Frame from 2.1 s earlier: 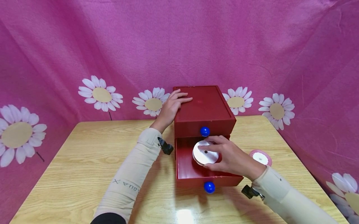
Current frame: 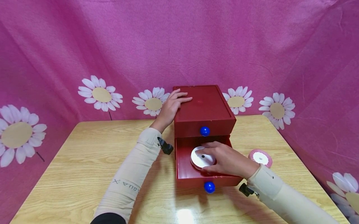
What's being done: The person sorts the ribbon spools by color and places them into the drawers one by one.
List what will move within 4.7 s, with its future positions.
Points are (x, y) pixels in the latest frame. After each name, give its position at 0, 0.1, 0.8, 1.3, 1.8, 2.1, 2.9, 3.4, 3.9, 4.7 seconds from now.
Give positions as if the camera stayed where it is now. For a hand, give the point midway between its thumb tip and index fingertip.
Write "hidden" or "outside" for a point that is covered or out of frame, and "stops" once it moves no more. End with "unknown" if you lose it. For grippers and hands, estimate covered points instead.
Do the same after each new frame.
right hand: (200, 159) (200, 160) (201, 160) (201, 160) (202, 158) (203, 158) (208, 161) (211, 165) (214, 172) (211, 184)

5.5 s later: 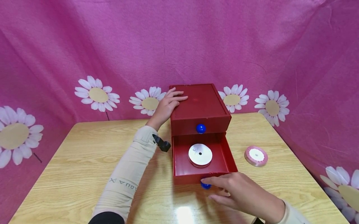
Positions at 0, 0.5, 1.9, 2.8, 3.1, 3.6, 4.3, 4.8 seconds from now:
red drawer with blue knob: (204, 165) (204, 165) (203, 165) (203, 163) (203, 160) (203, 157) (202, 153) (202, 151)
right hand: (206, 189) (203, 188) (203, 185) (203, 182) (202, 179) (203, 174) (202, 167) (202, 164)

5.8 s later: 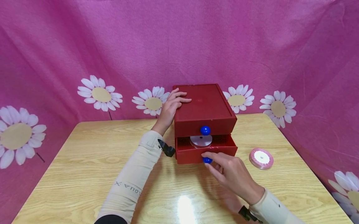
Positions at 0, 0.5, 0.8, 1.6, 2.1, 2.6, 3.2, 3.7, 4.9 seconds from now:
red drawer with blue knob: (205, 151) (205, 149) (205, 148) (204, 145) (204, 144) stops
right hand: (205, 160) (205, 157) (204, 155) (203, 150) (203, 147) stops

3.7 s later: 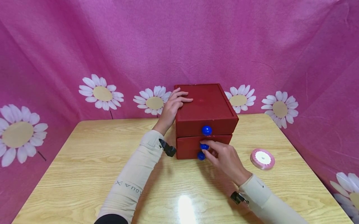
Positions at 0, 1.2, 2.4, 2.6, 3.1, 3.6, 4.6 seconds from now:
right hand: (203, 147) (204, 146) (203, 156) (202, 156) (201, 157) stops

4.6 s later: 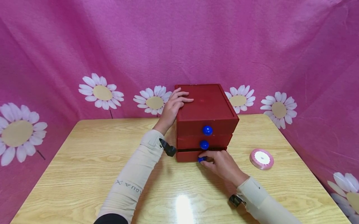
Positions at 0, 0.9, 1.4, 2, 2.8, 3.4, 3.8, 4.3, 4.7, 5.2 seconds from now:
red drawer with blue knob: (201, 155) (202, 157) (202, 158) (202, 160) (203, 162) stops
right hand: (201, 159) (202, 164) (203, 165) (203, 168) (204, 172) (204, 174) (205, 174) (204, 174) (204, 174) (204, 177)

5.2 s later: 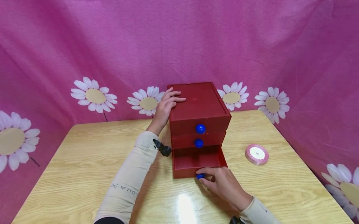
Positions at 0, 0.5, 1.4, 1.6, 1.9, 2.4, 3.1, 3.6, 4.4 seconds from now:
red drawer with blue knob: (199, 162) (199, 165) (199, 169) (200, 169) (200, 170) stops
right hand: (200, 175) (201, 182) (202, 188) (201, 189) (202, 191) (203, 193) (203, 196) (208, 193) (233, 171)

